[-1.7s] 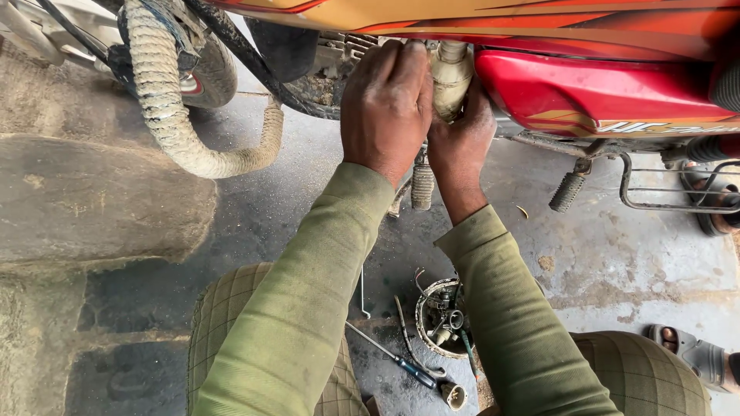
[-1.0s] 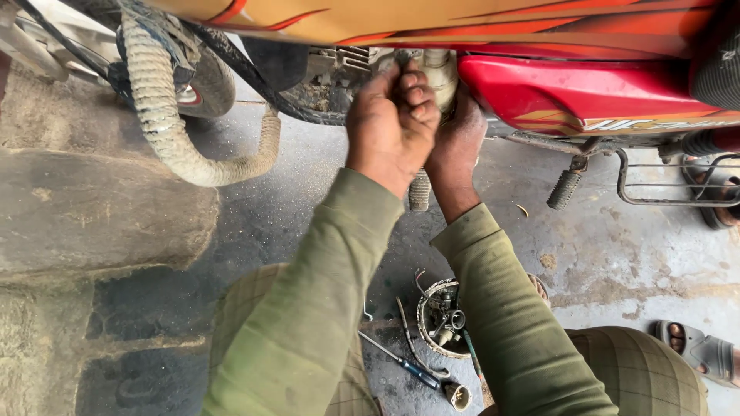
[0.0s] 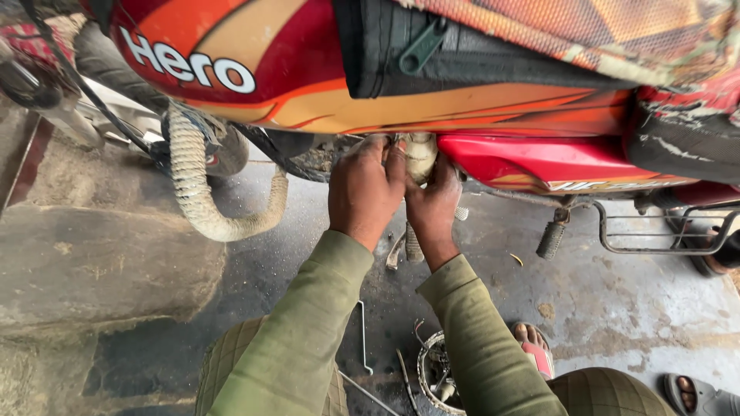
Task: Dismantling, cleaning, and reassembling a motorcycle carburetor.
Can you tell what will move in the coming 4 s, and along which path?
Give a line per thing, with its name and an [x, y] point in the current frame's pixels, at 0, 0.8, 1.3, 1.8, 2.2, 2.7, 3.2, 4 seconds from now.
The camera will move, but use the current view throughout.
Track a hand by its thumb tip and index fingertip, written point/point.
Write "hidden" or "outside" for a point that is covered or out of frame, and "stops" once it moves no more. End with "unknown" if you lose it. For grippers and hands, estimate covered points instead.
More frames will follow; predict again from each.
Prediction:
small cream plastic bottle: [420, 156] [417, 145] [413, 137] [409, 130] [406, 125] [401, 133] [400, 138] [396, 134]
left hand: [400, 149]/[388, 150] [430, 166]/[404, 141] unknown

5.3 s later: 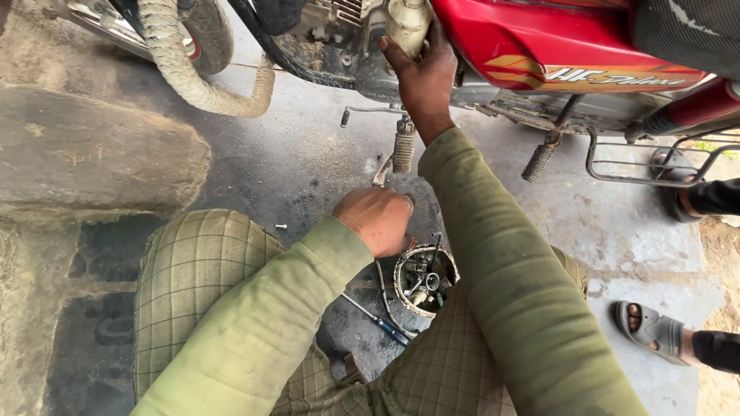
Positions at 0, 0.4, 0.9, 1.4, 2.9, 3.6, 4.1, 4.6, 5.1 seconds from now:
left hand: [409, 242]/[395, 221] [408, 244]/[394, 223] [408, 243]/[393, 224] [391, 41]/[373, 15] [399, 36]/[383, 14] [405, 49]/[373, 18] stops
right hand: [382, 42]/[418, 9] [382, 43]/[418, 11] [384, 44]/[418, 13] [392, 45]/[427, 10] [387, 62]/[413, 24] [397, 58]/[413, 28] stops

